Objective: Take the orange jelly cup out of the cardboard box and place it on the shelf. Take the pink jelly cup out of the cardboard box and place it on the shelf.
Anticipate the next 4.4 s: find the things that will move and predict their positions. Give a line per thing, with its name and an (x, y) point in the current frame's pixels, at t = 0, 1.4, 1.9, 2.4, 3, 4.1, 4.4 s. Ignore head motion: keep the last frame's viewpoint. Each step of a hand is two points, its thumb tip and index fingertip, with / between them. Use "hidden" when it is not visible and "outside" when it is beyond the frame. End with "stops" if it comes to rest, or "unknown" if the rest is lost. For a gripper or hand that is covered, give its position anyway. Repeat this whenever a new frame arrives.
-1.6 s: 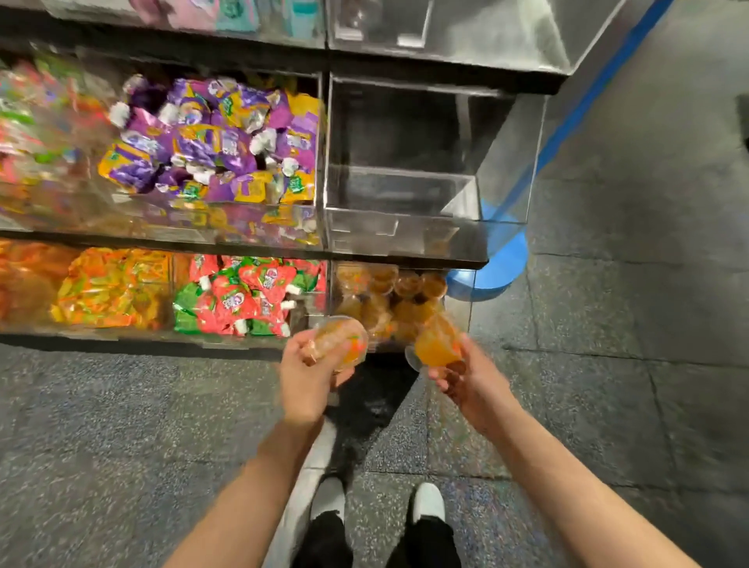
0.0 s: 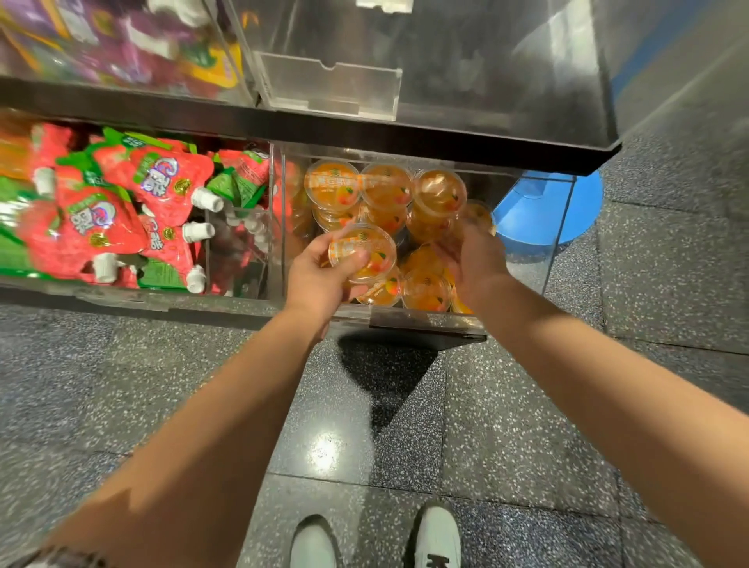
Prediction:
orange jelly cup: (363, 252) (328, 276) (330, 274) hidden hidden hidden hidden
orange jelly cup: (472, 221) hidden (539, 172) hidden hidden hidden hidden
left hand: (368, 254)/(357, 227) (398, 245)/(399, 269) (285, 339)/(301, 322) unknown

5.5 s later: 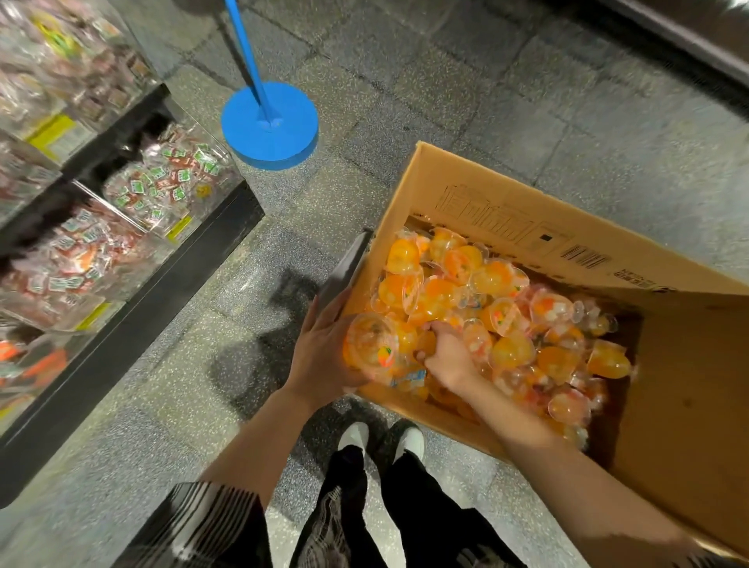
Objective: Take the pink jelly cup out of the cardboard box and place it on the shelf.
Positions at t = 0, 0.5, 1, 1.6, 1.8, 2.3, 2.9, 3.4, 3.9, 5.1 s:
orange jelly cup: (372, 345) (370, 343) (590, 397) outside hidden hidden outside outside outside outside
orange jelly cup: (419, 341) (425, 344) (689, 454) hidden hidden hidden outside outside outside outside
left hand: (384, 369)/(371, 305) (383, 364)/(365, 309) (629, 466)/(597, 360) unknown
right hand: (419, 353)/(421, 330) (417, 351)/(437, 337) (683, 504)/(689, 437) unknown

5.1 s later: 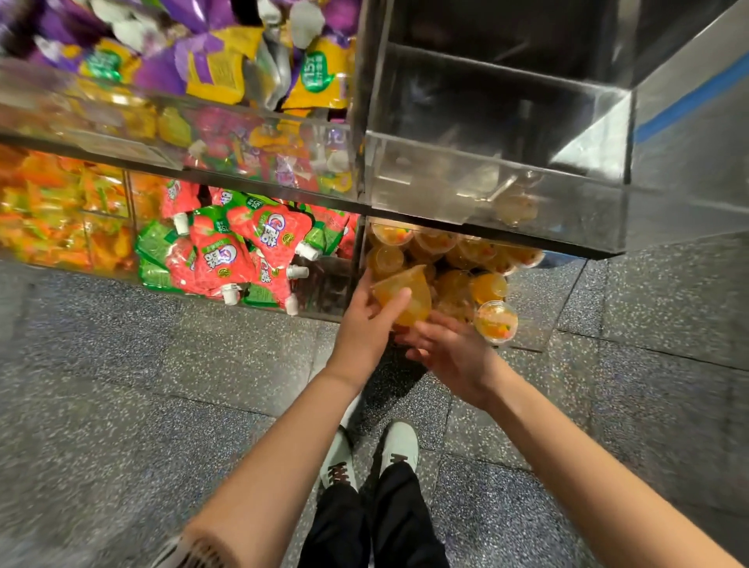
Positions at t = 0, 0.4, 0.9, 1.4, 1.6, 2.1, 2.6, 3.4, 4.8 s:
orange jelly cup: (403, 295) (434, 287) (428, 273) stops
left hand: (409, 295)/(388, 264) (373, 297)/(369, 278) (347, 315)/(342, 297) outside unknown
right hand: (410, 321)/(402, 312) (432, 281)/(433, 292) (429, 305)/(426, 306) outside unknown

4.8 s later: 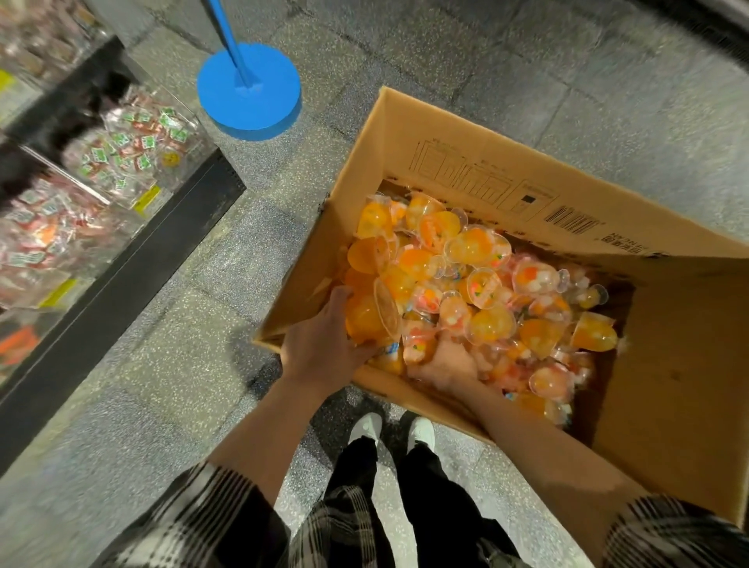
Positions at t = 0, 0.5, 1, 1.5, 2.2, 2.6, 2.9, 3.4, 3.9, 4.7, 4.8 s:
orange jelly cup: (372, 314) (461, 336) outside hidden outside outside outside outside outside outside outside
orange jelly cup: hidden (544, 372) outside hidden outside outside outside outside outside stops
left hand: (383, 334)/(351, 284) (474, 369)/(437, 302) outside unknown
right hand: (403, 369)/(436, 337) (520, 397)/(557, 328) outside unknown

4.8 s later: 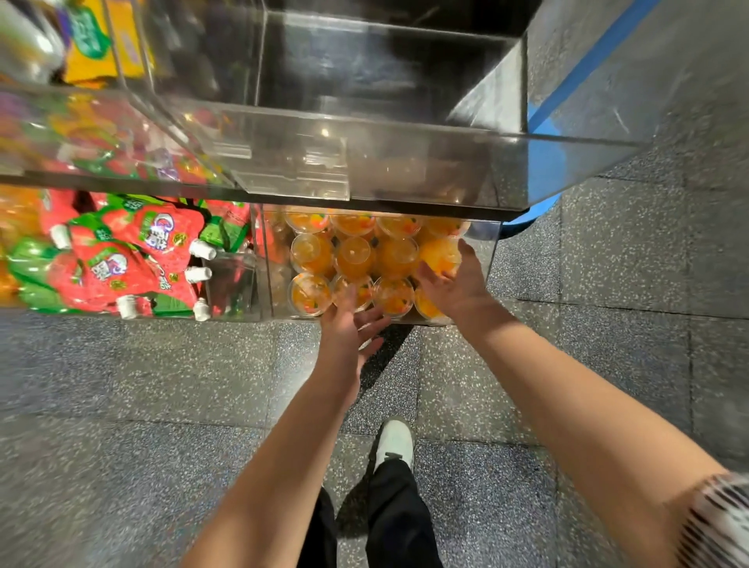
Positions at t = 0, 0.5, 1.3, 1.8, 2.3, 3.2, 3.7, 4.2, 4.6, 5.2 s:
left hand: (355, 283)/(366, 282) (341, 340)/(344, 332) unknown
right hand: (441, 227)/(436, 253) (398, 334)/(381, 334) unknown

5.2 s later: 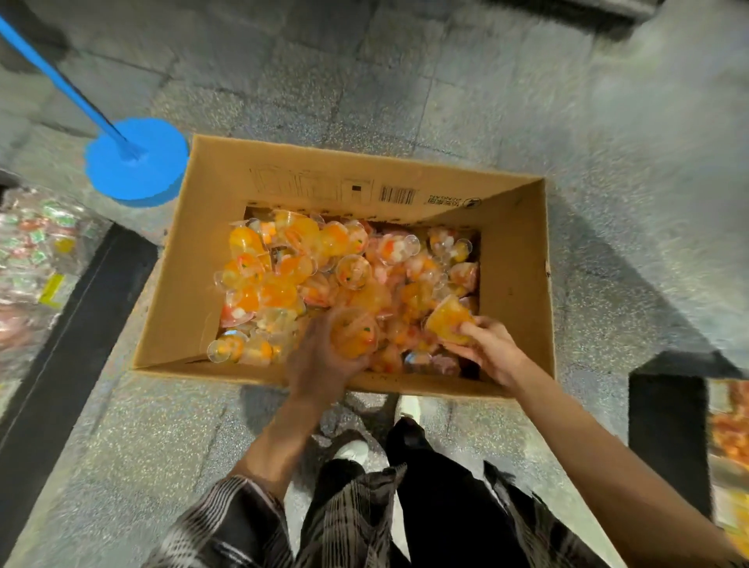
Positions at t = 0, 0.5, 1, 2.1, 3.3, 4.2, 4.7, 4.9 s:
orange jelly cup: (353, 334) (558, 357) outside outside outside outside outside outside
orange jelly cup: (449, 322) (625, 387) outside outside outside outside stops
left hand: (380, 350)/(354, 303) (577, 398)/(543, 293) outside outside outside outside outside outside
right hand: (452, 330)/(452, 327) (587, 439)/(621, 368) outside outside outside outside outside outside

